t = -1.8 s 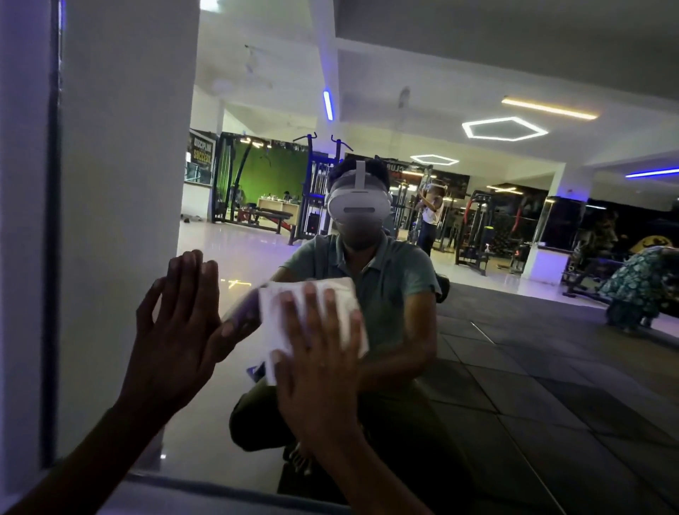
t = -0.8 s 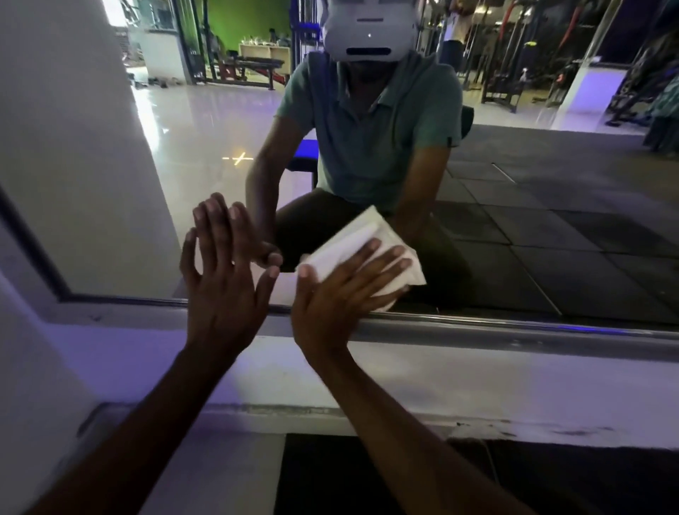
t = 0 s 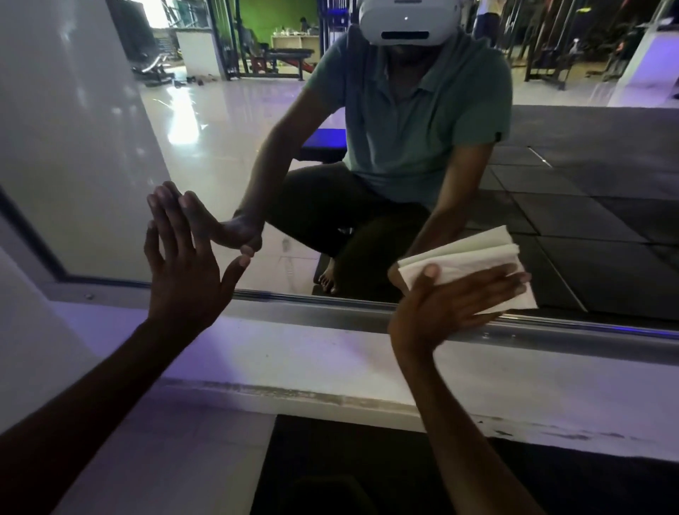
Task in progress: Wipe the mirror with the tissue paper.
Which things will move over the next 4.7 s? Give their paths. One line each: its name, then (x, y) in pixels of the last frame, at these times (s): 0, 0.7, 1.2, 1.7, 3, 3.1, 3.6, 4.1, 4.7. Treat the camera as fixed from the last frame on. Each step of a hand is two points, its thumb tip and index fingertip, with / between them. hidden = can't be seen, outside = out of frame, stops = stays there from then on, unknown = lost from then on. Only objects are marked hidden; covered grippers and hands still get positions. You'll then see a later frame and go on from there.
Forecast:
white tissue paper: (467, 273) (319, 235) (177, 248) (147, 215) (69, 54) outside (103, 33) (129, 55) outside
left hand: (244, 248)/(179, 198) (241, 258)/(189, 200) (66, 226)/(16, 180) (79, 229)/(30, 185) outside outside outside outside outside
right hand: (448, 262)/(503, 275) (273, 243)/(302, 199) (152, 270)/(134, 231) (131, 237)/(104, 187) (71, 95)/(2, 2) (105, 26)/outside (93, 58)/outside (104, 76)/outside outside

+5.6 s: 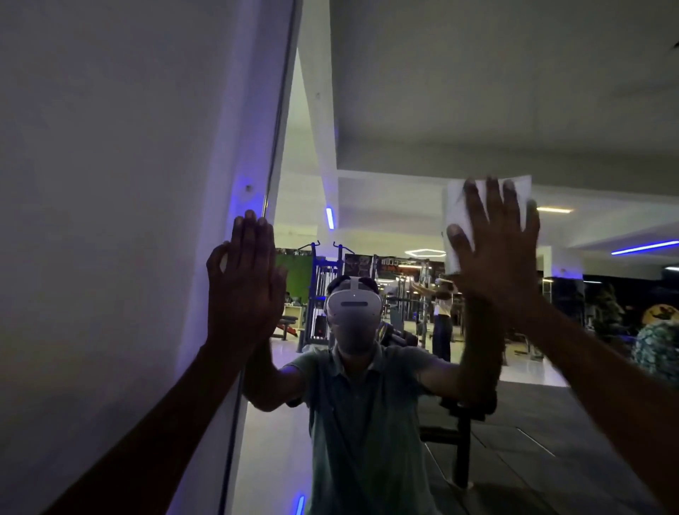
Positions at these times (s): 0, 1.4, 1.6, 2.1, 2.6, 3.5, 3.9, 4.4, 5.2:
white tissue paper: (488, 223) (457, 318) (542, 276) (483, 186) (472, 147) (317, 149) (420, 187) (331, 180) (301, 314)
left hand: (274, 262)/(257, 222) (336, 310)/(327, 260) (340, 310)/(328, 261) (316, 298)/(317, 261) (265, 225)/(255, 181) (260, 229)/(255, 183) (261, 233)/(257, 189) (242, 269)/(248, 220) (235, 281)/(244, 238)
right hand: (451, 223)/(475, 177) (435, 334)/(434, 283) (501, 261)/(540, 229) (447, 198)/(455, 152) (438, 153)/(448, 115) (274, 154)/(289, 120) (382, 187)/(400, 147) (293, 189)/(296, 150) (274, 351)/(262, 299)

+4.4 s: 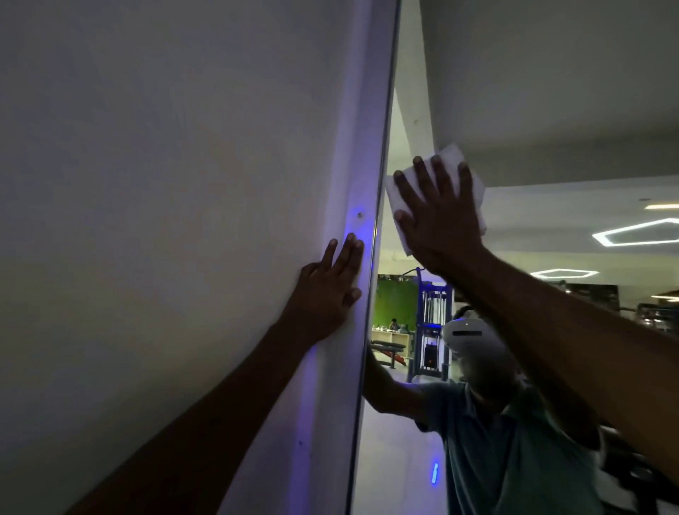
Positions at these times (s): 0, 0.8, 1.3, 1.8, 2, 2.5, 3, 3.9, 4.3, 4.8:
white tissue paper: (436, 198) (413, 331) (460, 320) (547, 343) (432, 333) (485, 342) (487, 320) (601, 264) (430, 257) (650, 353)
left hand: (356, 287)/(360, 243) (350, 298)/(356, 260) (358, 308)/(355, 271) (368, 319)/(355, 274) (365, 319)/(354, 275) (362, 321)/(355, 278) (362, 319)/(355, 278) (362, 322)/(354, 281) (362, 323)/(354, 282) (363, 364)/(352, 321)
right hand: (399, 210)/(400, 175) (388, 367)/(375, 315) (423, 333)/(437, 278) (499, 350)/(521, 296) (411, 360)/(406, 311) (449, 342)/(446, 305) (447, 334)/(450, 289) (548, 275)/(561, 223) (397, 277)/(405, 231) (584, 343)/(635, 295)

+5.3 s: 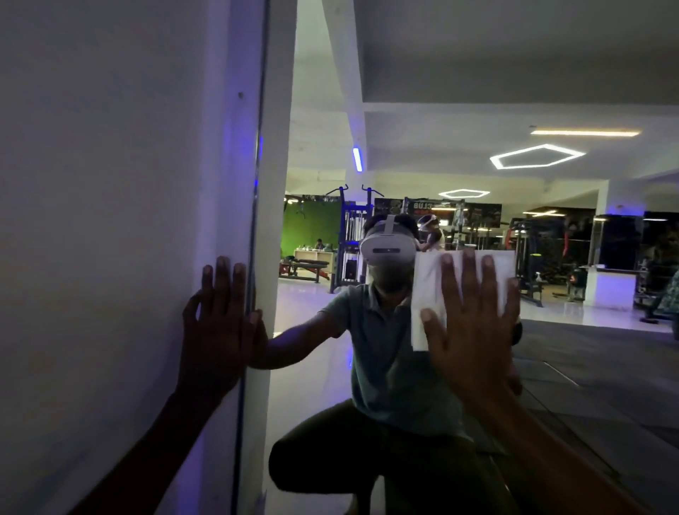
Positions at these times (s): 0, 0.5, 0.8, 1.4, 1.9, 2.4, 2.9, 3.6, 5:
white tissue paper: (463, 297) (400, 283) (406, 260) (463, 288) (551, 298) (513, 277) (344, 276) (423, 328) (320, 362)
left hand: (246, 309)/(230, 268) (247, 317)/(230, 274) (299, 288)/(275, 240) (349, 298)/(319, 251) (366, 307)/(342, 260) (301, 324)/(303, 269) (239, 296)/(230, 254) (235, 321)/(220, 280) (236, 393)/(229, 347)
right hand: (428, 305)/(457, 258) (369, 297)/(380, 247) (365, 268)/(388, 217) (421, 293)/(451, 247) (507, 290)/(563, 262) (476, 279)/(509, 237) (315, 291)/(321, 242) (390, 337)/(412, 291) (291, 384)/(302, 329)

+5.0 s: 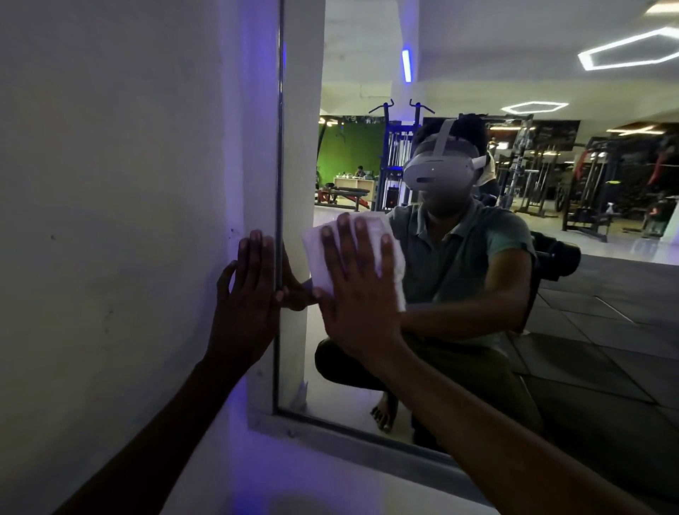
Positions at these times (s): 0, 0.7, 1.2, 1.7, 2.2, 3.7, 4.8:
white tissue paper: (354, 260) (334, 320) (325, 304) (353, 283) (408, 365) (353, 392) (480, 289)
left hand: (272, 286)/(262, 242) (258, 313)/(259, 269) (259, 322)/(258, 283) (271, 329)/(260, 287) (301, 384)/(273, 343) (255, 403)/(256, 356) (287, 267)/(263, 223)
right hand: (325, 281)/(336, 225) (316, 338)/(311, 294) (301, 321)/(307, 272) (322, 298)/(336, 249) (366, 373)/(391, 329) (319, 402)/(330, 361) (425, 284)/(487, 250)

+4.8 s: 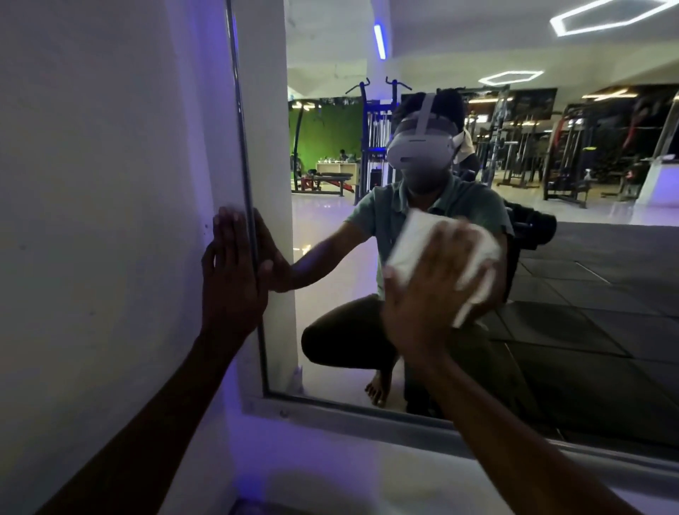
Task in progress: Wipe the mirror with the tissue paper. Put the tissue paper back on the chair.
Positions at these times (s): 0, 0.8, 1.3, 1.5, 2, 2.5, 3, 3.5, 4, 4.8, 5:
white tissue paper: (442, 263) (292, 217) (294, 311) (324, 342) (311, 337) (243, 132) outside hidden hidden outside outside
left hand: (263, 258)/(234, 217) (238, 264)/(228, 221) (231, 299)/(231, 256) (239, 314)/(230, 268) (244, 329)/(232, 284) (189, 183)/(209, 168) outside unknown
right hand: (393, 262)/(446, 227) (259, 242)/(259, 183) (282, 339)/(267, 294) (312, 364)/(300, 321) (307, 357)/(285, 317) (254, 148)/(250, 123) outside unknown

